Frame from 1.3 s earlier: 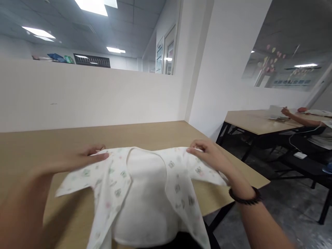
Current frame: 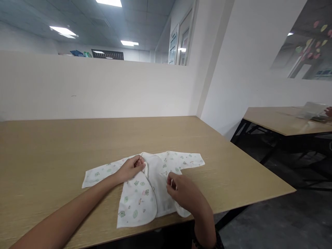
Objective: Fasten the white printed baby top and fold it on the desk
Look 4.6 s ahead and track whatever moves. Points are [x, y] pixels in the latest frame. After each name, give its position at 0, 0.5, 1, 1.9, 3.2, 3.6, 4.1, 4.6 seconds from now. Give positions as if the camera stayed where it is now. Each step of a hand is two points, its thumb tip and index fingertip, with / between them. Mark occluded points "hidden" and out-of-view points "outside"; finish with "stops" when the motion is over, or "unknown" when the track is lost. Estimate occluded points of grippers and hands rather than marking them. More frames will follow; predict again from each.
white printed baby top: [155, 188] [156, 188] [153, 188] [151, 174] [148, 175] stops
left hand: [147, 164]/[143, 166] [152, 180]/[152, 166] unknown
right hand: [171, 187]/[170, 189] [163, 174]/[162, 171] [152, 173]/[153, 172] [152, 154]/[150, 156] [148, 154]/[148, 160] [149, 156]/[149, 160] [149, 155]/[148, 155] [148, 158]/[150, 158]

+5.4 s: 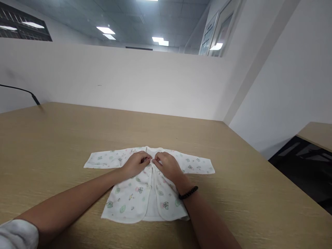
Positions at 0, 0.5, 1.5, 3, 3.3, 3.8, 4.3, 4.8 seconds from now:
white printed baby top: [149, 183] [149, 183] [149, 183] [150, 173] stops
left hand: [150, 160]/[152, 163] [151, 161]/[150, 165] [148, 162]/[149, 161] [150, 164]/[147, 166] [149, 165]/[149, 167] [151, 166]/[150, 168] [151, 166]/[148, 170] [151, 164]/[147, 169]

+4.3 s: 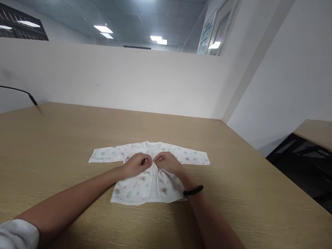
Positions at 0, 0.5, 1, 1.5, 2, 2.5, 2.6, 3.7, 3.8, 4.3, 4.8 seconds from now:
white printed baby top: [151, 171] [150, 171] [150, 171] [151, 164] [153, 160] [153, 160] [153, 160] [153, 162] [153, 161] [153, 162] [156, 179]
left hand: [151, 164]/[149, 168] [151, 162]/[147, 167] [151, 164]/[150, 164] [148, 160]/[150, 157] [154, 167]/[154, 168] [154, 163]/[153, 166] [154, 164]/[152, 167] [153, 165]/[150, 163] [152, 165]/[150, 163] [141, 150]/[142, 143] [136, 154]/[135, 152]
right hand: [156, 165]/[154, 164] [155, 165]/[154, 165] [157, 164]/[154, 164] [150, 170]/[157, 168] [157, 170]/[157, 168] [158, 162]/[156, 162] [157, 165]/[155, 165] [157, 168]/[156, 167] [158, 167]/[157, 169] [165, 155]/[165, 149] [178, 156]/[179, 153]

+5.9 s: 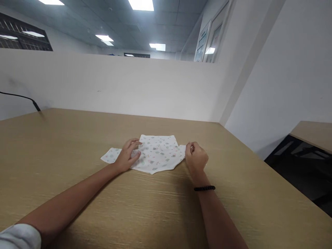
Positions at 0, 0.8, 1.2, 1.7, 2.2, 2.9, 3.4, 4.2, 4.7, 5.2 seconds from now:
white printed baby top: [157, 154] [157, 158] [157, 157] [159, 163] stops
left hand: [139, 152]/[141, 145] [142, 162]/[147, 156] [142, 166]/[148, 155] [146, 175]/[151, 161] [145, 177]/[152, 159] [145, 169]/[149, 158] [112, 164]/[106, 157] [145, 163]/[147, 153] [138, 175]/[148, 157] [136, 189]/[151, 163]
right hand: [191, 144]/[189, 148] [209, 148]/[209, 147] [173, 153]/[176, 143] [175, 163]/[176, 154] [204, 167]/[206, 166] [173, 153]/[176, 156] [162, 174]/[164, 172] [164, 157]/[170, 162] [164, 175]/[167, 168] [164, 172]/[166, 165]

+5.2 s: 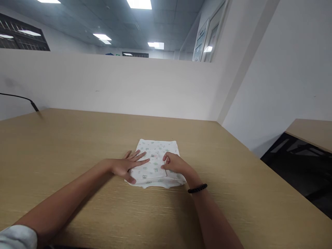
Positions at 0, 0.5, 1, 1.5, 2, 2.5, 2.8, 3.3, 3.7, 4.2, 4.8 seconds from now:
white printed baby top: [157, 163] [156, 163] [157, 164] [157, 165] [157, 165] [157, 166] [156, 161] [154, 156] [152, 152] [152, 171] [152, 170]
left hand: [134, 186]/[149, 162] [145, 168]/[153, 159] [147, 161]/[149, 161] [149, 163]/[151, 159] [151, 189]/[163, 174] [120, 192]/[143, 169] [124, 183]/[139, 168] [131, 172]/[130, 171] [134, 159]/[133, 160] [121, 177]/[125, 177] [137, 156]/[137, 152]
right hand: [162, 170]/[164, 163] [168, 182]/[169, 175] [170, 180]/[168, 178] [170, 186]/[169, 184] [170, 181]/[172, 181] [188, 190]/[177, 182] [185, 186]/[173, 176] [176, 179]/[172, 176] [173, 163]/[170, 163] [176, 182]/[172, 175] [173, 158]/[174, 156]

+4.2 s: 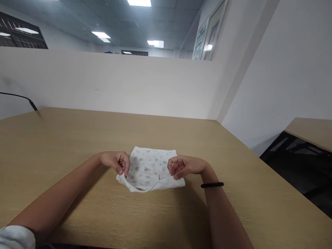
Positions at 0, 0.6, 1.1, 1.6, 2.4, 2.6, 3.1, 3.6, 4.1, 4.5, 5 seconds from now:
left hand: [122, 175]/[125, 175] [137, 155]/[137, 151] [137, 155]/[136, 150] [136, 153]/[135, 149] [149, 173]/[153, 157] [149, 174]/[153, 155] [140, 168]/[143, 150] [138, 156]/[143, 151] [144, 169]/[151, 167] [144, 171]/[150, 169] [144, 174]/[153, 170]
right hand: [176, 181]/[172, 173] [173, 157]/[174, 155] [171, 157]/[172, 153] [169, 155]/[171, 152] [148, 163]/[151, 152] [149, 165]/[152, 154] [166, 157]/[173, 151] [178, 150]/[180, 148] [158, 171]/[153, 170] [157, 172]/[152, 170] [157, 172]/[152, 164]

